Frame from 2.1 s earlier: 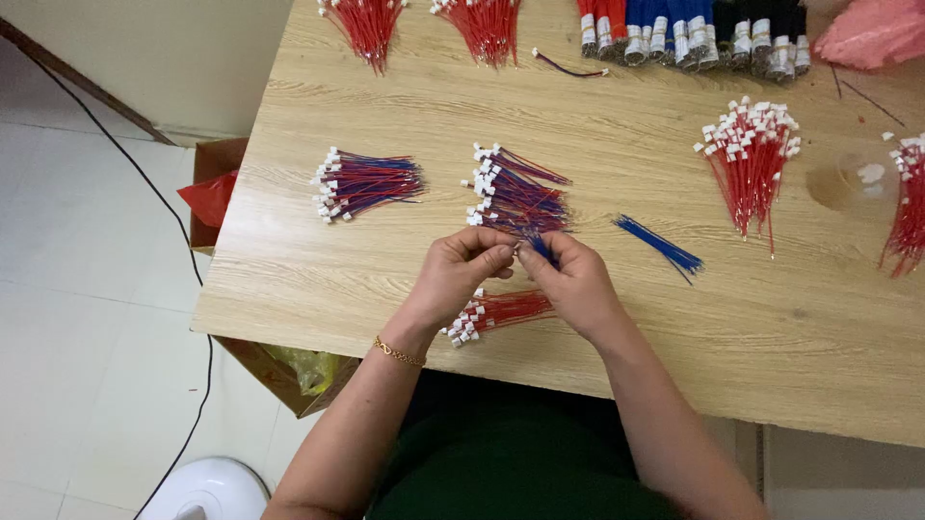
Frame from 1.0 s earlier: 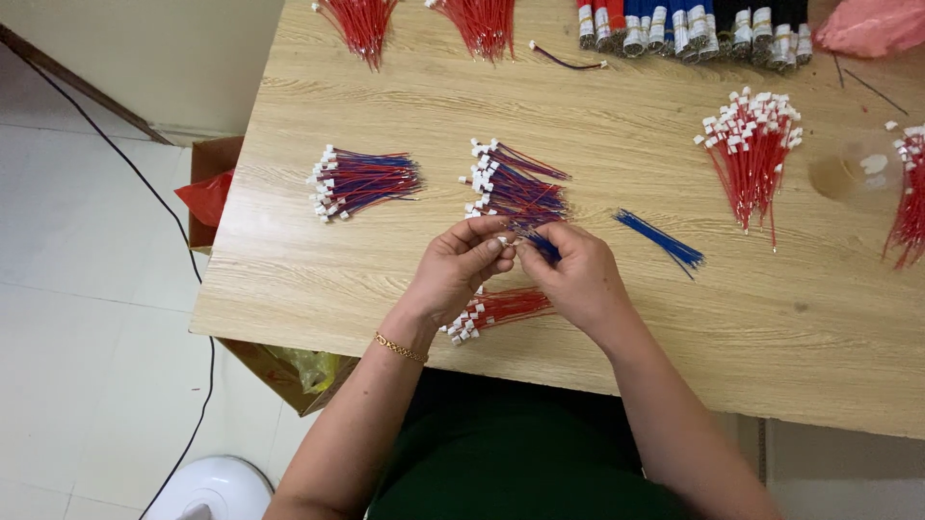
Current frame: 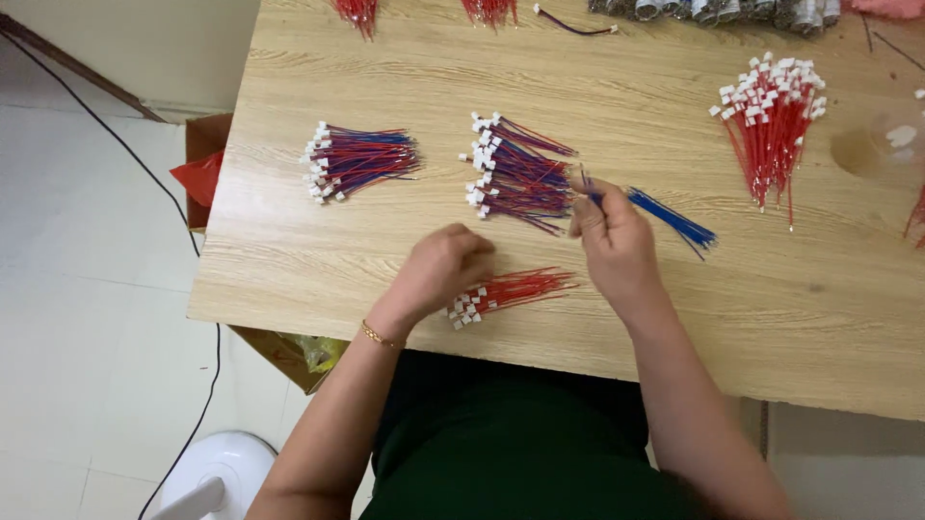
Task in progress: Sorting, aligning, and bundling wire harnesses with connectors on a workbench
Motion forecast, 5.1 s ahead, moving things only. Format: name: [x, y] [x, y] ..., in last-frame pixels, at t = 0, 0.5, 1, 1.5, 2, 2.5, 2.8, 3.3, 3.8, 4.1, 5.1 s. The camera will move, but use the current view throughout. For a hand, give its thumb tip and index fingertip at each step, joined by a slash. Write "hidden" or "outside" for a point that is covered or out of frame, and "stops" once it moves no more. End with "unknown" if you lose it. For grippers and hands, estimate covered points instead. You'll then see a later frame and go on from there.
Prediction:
small bunch of blue wires: [594, 196] [552, 232] [559, 231] [550, 241] [546, 239] [545, 241] [546, 237] [540, 237] [534, 217] [611, 202] [535, 247]
red wire with white connector: hidden [507, 273] [507, 270] [509, 255] [507, 237] [508, 236] [511, 232] [512, 231] [514, 212] [518, 218] hidden
left hand: [488, 269]/[491, 250] [488, 269]/[484, 259] [487, 276]/[482, 266] [493, 253]/[499, 244] [488, 225]/[499, 216] [487, 226]/[499, 218] [490, 225]/[501, 217] [495, 224]/[505, 217] [498, 214]/[504, 205] [472, 244]/[479, 220] [491, 243]/[499, 232]
right hand: [582, 198]/[571, 188] [529, 233]/[528, 228] [533, 229]/[534, 225] [525, 237]/[529, 237] [522, 244]/[529, 242] [519, 243]/[525, 241] [522, 235]/[530, 234] [521, 237]/[526, 236] [522, 215]/[521, 216] [599, 196]/[584, 186] [519, 244]/[515, 243]

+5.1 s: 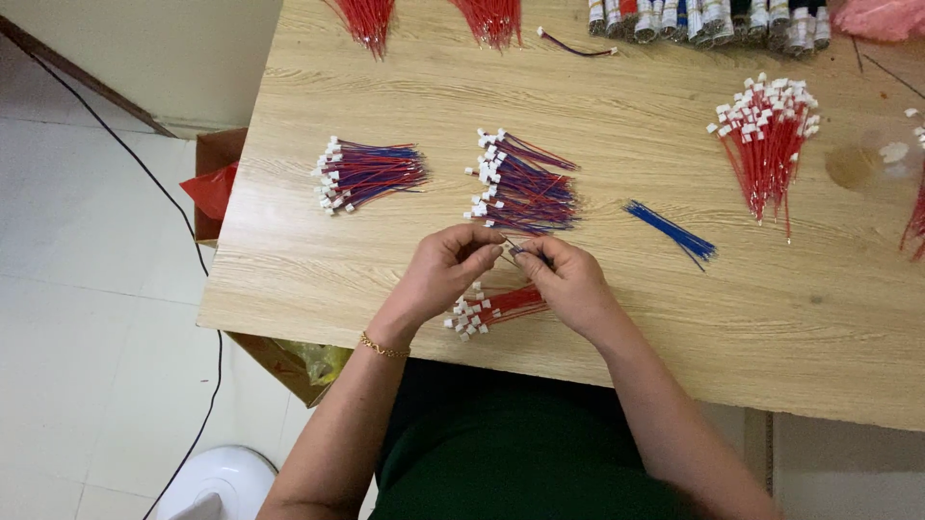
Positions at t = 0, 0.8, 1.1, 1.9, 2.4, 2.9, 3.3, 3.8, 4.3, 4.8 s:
small bunch of blue wires: [538, 256] [546, 253] [544, 251] [574, 214] [555, 248] [554, 251] [547, 249] [543, 250] [541, 247] [583, 217]
red wire with white connector: hidden hidden hidden hidden [496, 292] [510, 247] [509, 244] [509, 242] [511, 242] [518, 233]
left hand: [495, 251]/[503, 241] [493, 243]/[504, 231] [495, 245]/[505, 234] [475, 266]/[487, 247] [478, 285]/[483, 274] [497, 254]/[499, 237] [492, 249]/[496, 237] [493, 247]/[497, 233] [501, 247]/[504, 234] [483, 243]/[486, 212]
right hand: [522, 253]/[518, 252] [522, 248]/[523, 245] [519, 247]/[526, 251] [561, 214]/[545, 209] [533, 246]/[530, 245] [525, 249]/[527, 244] [520, 253]/[524, 250] [518, 250]/[524, 250] [518, 248]/[523, 247] [572, 204]/[558, 199]

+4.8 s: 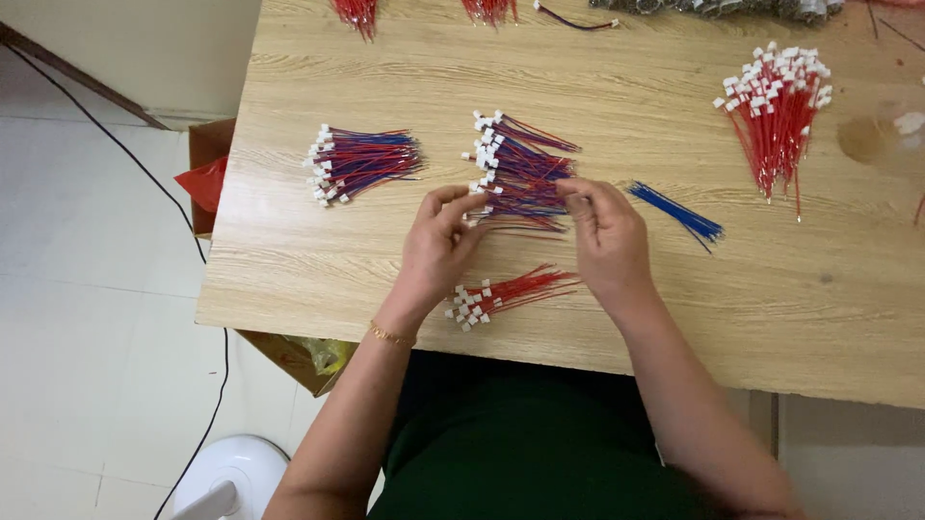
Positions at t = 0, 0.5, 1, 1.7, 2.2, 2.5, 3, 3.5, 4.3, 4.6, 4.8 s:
small bunch of blue wires: [585, 202] [530, 267] [541, 258] [549, 238] [552, 235] [549, 236] [542, 232] [545, 231] [581, 208] [533, 249] [535, 246]
red wire with white connector: hidden hidden [509, 292] [517, 230] [516, 231] [514, 231] [511, 228] [511, 229] [520, 218] hidden hidden
left hand: [482, 230]/[484, 198] [487, 288]/[488, 276] [495, 295]/[500, 287] [503, 238]/[510, 222] [507, 236]/[509, 225] [505, 231]/[509, 216] [493, 229]/[501, 214] [493, 231]/[502, 218] [484, 293]/[484, 264] [480, 287]/[477, 279] [481, 270]/[486, 260]
right hand: [573, 188]/[559, 184] [512, 265]/[513, 263] [530, 261]/[532, 256] [525, 238]/[524, 233] [525, 242]/[527, 235] [521, 243]/[526, 240] [526, 232]/[527, 226] [524, 232]/[529, 229] [570, 207]/[569, 197] [516, 248]/[518, 248] [521, 248]/[516, 237]

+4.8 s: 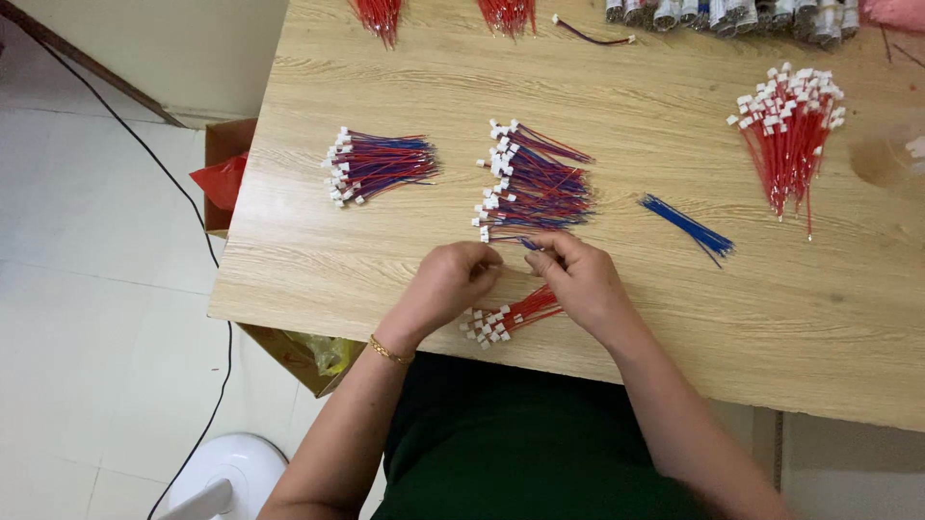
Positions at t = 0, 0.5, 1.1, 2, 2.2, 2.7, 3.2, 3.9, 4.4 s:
small bunch of blue wires: [546, 253] [550, 251] [560, 243] [550, 243] [552, 243] [563, 213] [524, 229] [567, 232] [576, 207]
small pile of red wires with white connectors: [517, 315] [517, 315] [517, 315] [517, 315] [517, 315] [527, 304] [529, 277] [537, 264] [527, 269]
large pile of red and blue harnesses: [536, 181] [536, 181] [536, 181] [536, 181] [536, 181] [536, 181] [536, 178] [545, 144] [545, 144]
red wire with white connector: [515, 270] [523, 244] [522, 238] [524, 237] [524, 236] [555, 203] hidden hidden hidden
red wire with white connector: hidden hidden hidden hidden hidden hidden hidden [537, 258] [532, 199]
left hand: [492, 275]/[497, 264] [512, 248]/[513, 236] [504, 238]/[517, 228] [506, 234]/[517, 225] [508, 234]/[520, 225] [524, 332]/[522, 276] [522, 283]/[531, 276] [528, 265]/[527, 255] [509, 204]/[518, 195]
right hand: [533, 254]/[528, 243] [531, 253]/[529, 246] [535, 243]/[539, 238] [536, 240]/[537, 242] [530, 249]/[529, 250] [554, 210]/[549, 208] [513, 241]/[512, 222] [549, 233]/[550, 227] [551, 204]/[553, 202]

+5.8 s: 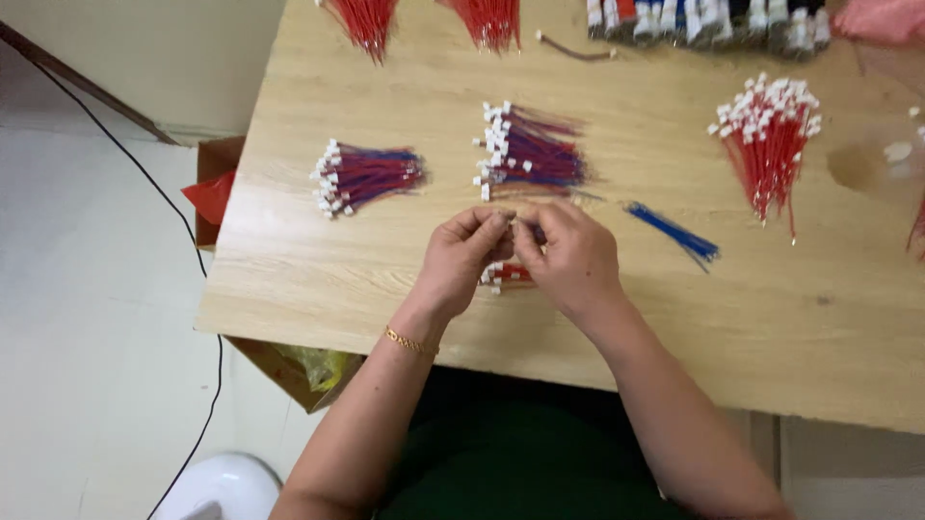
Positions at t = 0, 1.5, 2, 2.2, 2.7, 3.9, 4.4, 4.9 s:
small bunch of blue wires: [536, 231] [538, 256] hidden hidden hidden hidden hidden hidden
bundle of blue wires: [673, 233] [673, 233] [673, 233] [673, 233] [673, 233] [671, 223] [688, 217] [691, 200]
red wire with white connector: hidden [478, 260] [506, 237] [506, 240] [516, 240] [518, 207] stops
left hand: [503, 218]/[507, 221] [459, 262]/[462, 252] [482, 235]/[493, 221] [484, 235]/[497, 223] [493, 236]/[502, 224] [470, 241]/[469, 215] [477, 254]/[478, 230] [473, 239]/[471, 216]
right hand: [511, 223]/[524, 225] [515, 251]/[516, 248] [517, 240]/[518, 239] [519, 240]/[518, 237] [523, 242]/[524, 244] [650, 228]/[666, 223] [670, 221]/[680, 219] [672, 204]/[678, 211]

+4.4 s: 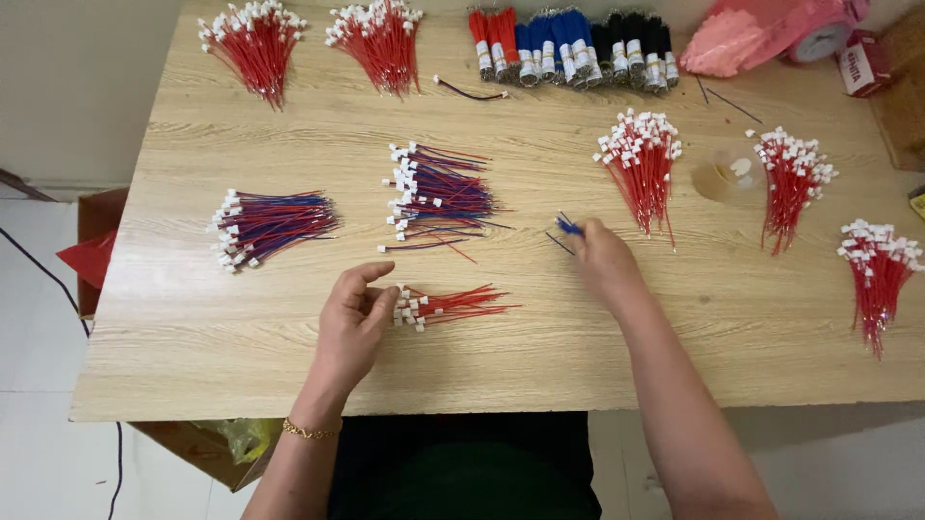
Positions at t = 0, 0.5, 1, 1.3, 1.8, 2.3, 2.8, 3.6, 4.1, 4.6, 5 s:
bundle of blue wires: [581, 238] [579, 223] [511, 256] [482, 266] [472, 272] [460, 271] [456, 271] [453, 268] [461, 247] [491, 239] [472, 267]
red wire with white connector: hidden hidden hidden hidden [423, 286] [430, 275] [430, 279] [434, 274] [437, 249] stops
left hand: [391, 293]/[390, 269] [387, 279]/[382, 255] [412, 249]/[408, 243] [400, 269]/[403, 262] [400, 284]/[403, 276] [408, 268]/[415, 254] [412, 270]/[419, 259] [419, 269]/[425, 259] [419, 250]/[423, 239] [419, 305]/[421, 287] [426, 309]/[424, 303]
right hand: [569, 242]/[578, 239] [567, 227]/[574, 232] [501, 254]/[502, 255] [474, 265]/[474, 272] [458, 275]/[460, 274] [444, 272]/[451, 272] [443, 272]/[450, 269] [442, 272]/[448, 270] [445, 249]/[453, 255] [489, 240]/[489, 247] [455, 266]/[458, 272]

